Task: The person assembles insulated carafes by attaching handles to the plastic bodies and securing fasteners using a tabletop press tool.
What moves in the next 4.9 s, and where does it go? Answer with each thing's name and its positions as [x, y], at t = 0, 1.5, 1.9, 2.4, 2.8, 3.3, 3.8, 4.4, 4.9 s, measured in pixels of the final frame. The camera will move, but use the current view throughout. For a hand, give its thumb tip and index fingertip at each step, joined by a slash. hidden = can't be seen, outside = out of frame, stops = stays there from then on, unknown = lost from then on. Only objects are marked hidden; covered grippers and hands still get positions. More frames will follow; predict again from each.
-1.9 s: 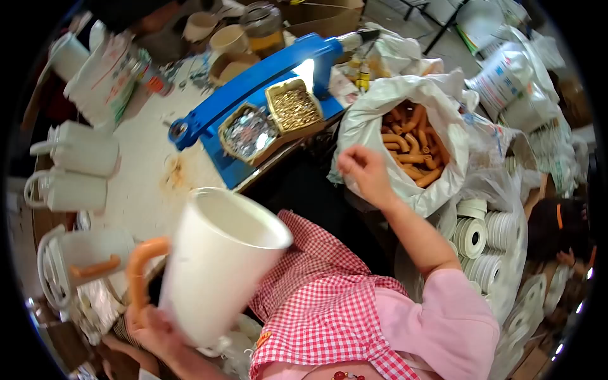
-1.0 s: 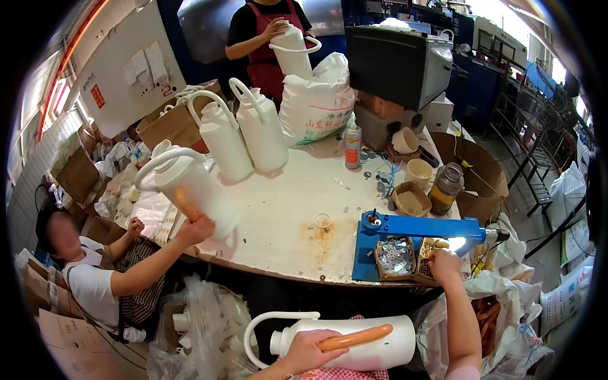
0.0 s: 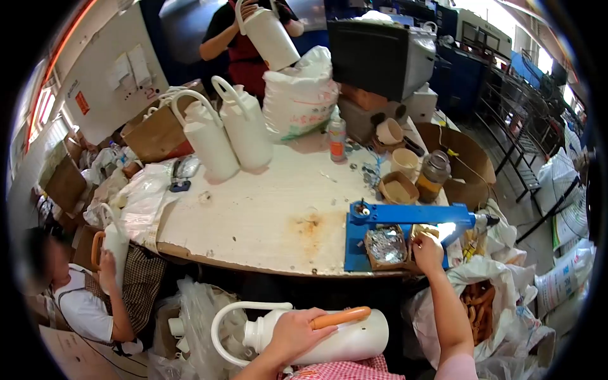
white carafe with orange handle: [323, 337] [318, 317] [325, 320] [324, 326] [329, 332] [321, 326] [319, 318] [305, 314] [302, 238]
left hand: [336, 327]/[327, 315] [334, 329]/[329, 315] [336, 326]/[330, 312] [339, 319]/[332, 309] [342, 321]/[335, 311] [335, 325]/[328, 312] [335, 325]/[329, 313] [258, 312]/[248, 297] [245, 223]/[234, 213]
right hand: [415, 243]/[417, 241] [364, 194]/[362, 192] [368, 201]/[366, 192] [379, 247]/[381, 246] [383, 243]/[384, 241] [388, 231]/[388, 227] [368, 195]/[366, 192] [388, 238]/[385, 239] [340, 225]/[335, 214]

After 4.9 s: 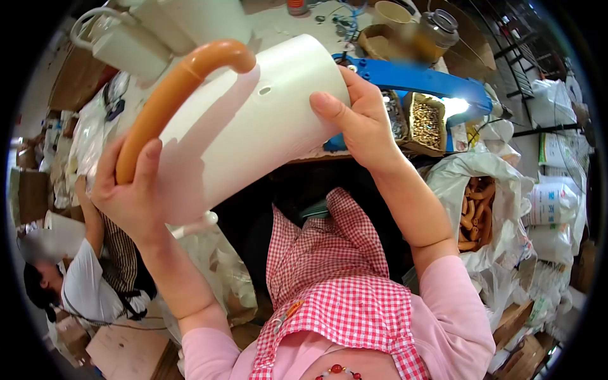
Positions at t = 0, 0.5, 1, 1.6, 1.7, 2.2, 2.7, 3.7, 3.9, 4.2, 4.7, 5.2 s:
white carafe with orange handle: [247, 128] [305, 78] [302, 82] [312, 83] [322, 95] [273, 89] [270, 85] [260, 84] [202, 117] [255, 188] [366, 216] [362, 234]
left hand: [153, 137]/[135, 129] [254, 27]/[234, 17] [252, 36]/[235, 28] [335, 28]/[332, 27] [347, 33]/[336, 31] [347, 30]/[332, 29] [351, 42]/[331, 33] [335, 39]/[323, 34] [237, 70]/[229, 63] [294, 228]/[282, 211] [368, 252]/[374, 221] [352, 273]/[355, 245]
right hand: [313, 95]/[301, 77] [394, 54]/[381, 44] [386, 55]/[375, 46] [392, 55]/[386, 47] [389, 63]/[385, 55] [385, 58]/[374, 46] [381, 56]/[374, 45] [395, 76]/[392, 67] [469, 160]/[472, 157] [505, 267]/[505, 267] [454, 300]/[459, 305] [445, 245]/[468, 214]

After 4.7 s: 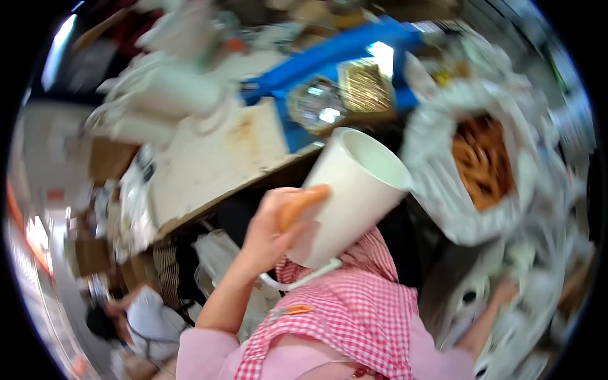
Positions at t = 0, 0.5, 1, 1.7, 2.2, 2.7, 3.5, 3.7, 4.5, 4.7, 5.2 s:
white carafe with orange handle: [342, 199] [324, 220] [292, 205] [246, 212] [128, 191] [138, 197] stops
white plastic carafe body: [181, 90] [181, 90] [181, 90] [181, 90] [181, 90] [168, 89] [305, 231] [302, 231] [301, 223] stops
round white base cap: hidden [374, 145] [382, 146] [328, 122] [167, 199] [168, 198] stops
left hand: [302, 224]/[300, 194] [292, 246]/[285, 219] [284, 248]/[275, 219] [211, 244]/[203, 222] [142, 198]/[142, 196] [129, 93]/[115, 86] [197, 235]/[189, 221] [206, 230]/[200, 223] [227, 225]/[223, 214] stops
right hand: [506, 276]/[514, 280] [370, 194]/[376, 147] [347, 193]/[350, 153] [393, 100]/[384, 100] [351, 174]/[353, 171] [327, 222]/[327, 213] [346, 198]/[352, 191] [358, 174]/[366, 175] [360, 80]/[366, 79] [332, 77]/[335, 74] [226, 73]/[229, 74]

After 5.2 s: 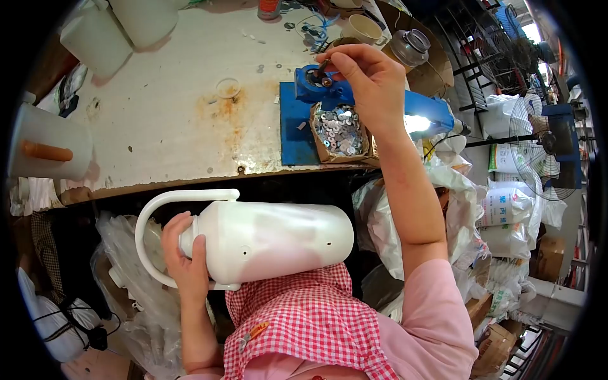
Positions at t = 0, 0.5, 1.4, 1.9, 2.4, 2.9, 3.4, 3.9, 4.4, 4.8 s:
white plastic carafe body: [274, 241] [274, 241] [274, 246] [274, 242] [273, 243] [193, 231] [277, 79] [348, 94] [349, 95] [385, 111]
small silver washer: hidden hidden hidden [344, 118] [330, 51] [331, 58] hidden hidden hidden hidden
left hand: [201, 238]/[190, 221] [203, 236]/[192, 218] [195, 248]/[193, 223] [191, 242]/[190, 224] [189, 243]/[189, 226] [88, 279]/[96, 261] [128, 74]/[144, 69] [246, 53]/[258, 56] [253, 55]/[264, 57] [347, 66]/[341, 41]
right hand: [335, 54]/[326, 52] [332, 55]/[326, 54] [345, 128]/[345, 124] [349, 123]/[348, 118] [341, 64]/[342, 60] [304, 183]/[297, 161] [400, 76]/[384, 66] [443, 108]/[433, 95] [439, 106]/[429, 95] [464, 131]/[451, 121]

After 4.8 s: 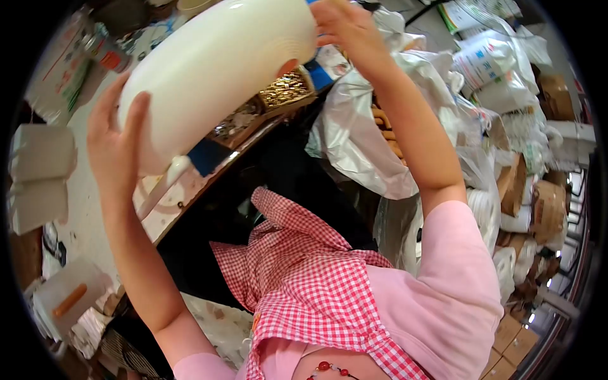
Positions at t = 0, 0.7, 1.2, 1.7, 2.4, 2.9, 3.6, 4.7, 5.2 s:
white plastic carafe body: [214, 76] [218, 69] [215, 68] [215, 71] [174, 93] [157, 113] [166, 136] [141, 129] [138, 129]
curved orange handle: hidden [380, 111] [435, 116] [421, 115] [331, 233] [249, 153] [137, 95] [106, 96] [108, 94]
left hand: [131, 97]/[120, 78] [133, 96]/[124, 77] [135, 97]/[125, 79] [137, 94]/[127, 76] [142, 98]/[121, 81] [136, 112]/[116, 94] [135, 118]/[122, 98] [136, 119]/[113, 100] [138, 122]/[114, 100]
right hand: [331, 10]/[312, 11] [383, 123]/[385, 108] [429, 127]/[428, 115] [419, 136]/[420, 109] [340, 245]/[327, 236] [218, 146]/[217, 118] [100, 89]/[118, 86] [113, 116]/[106, 86] [114, 117]/[111, 84]

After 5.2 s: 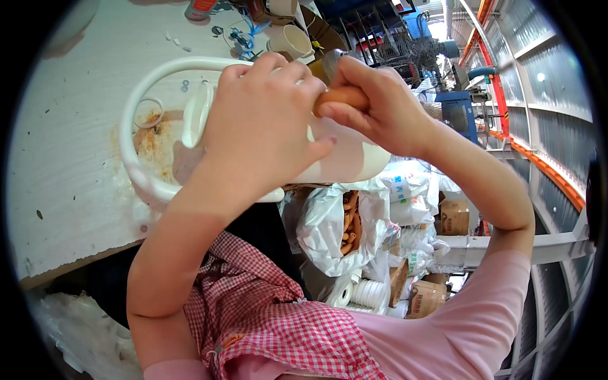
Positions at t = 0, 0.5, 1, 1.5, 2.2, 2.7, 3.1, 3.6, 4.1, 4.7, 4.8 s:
white plastic carafe body: [309, 142] [338, 151] [356, 150] [164, 215] [191, 253] [194, 259] [196, 264] [190, 249] [197, 250] stops
curved orange handle: [344, 99] [385, 112] [384, 86] [68, 129] [117, 233] [124, 241] [130, 248] [116, 227] [122, 231] [128, 240] [127, 241]
small brass rivet: hidden hidden hidden hidden [322, 105] [303, 109] [301, 111] [305, 103] stops
small silver washer: hidden hidden hidden hidden hidden hidden hidden hidden [305, 162] [322, 99] [322, 100]
left hand: [313, 136]/[308, 90] [361, 135]/[352, 96] [376, 90]/[360, 70] [33, 239]/[21, 215] [104, 297]/[73, 283] unknown
right hand: [322, 115]/[345, 93] [396, 142]/[383, 135] [394, 152]/[383, 146] [312, 159]/[310, 157] [346, 121]/[345, 111] [319, 107]/[313, 100] [314, 109]/[308, 97] [279, 171]/[278, 167] [309, 166]/[308, 160] [326, 118]/[333, 117] [326, 121]/[332, 120]

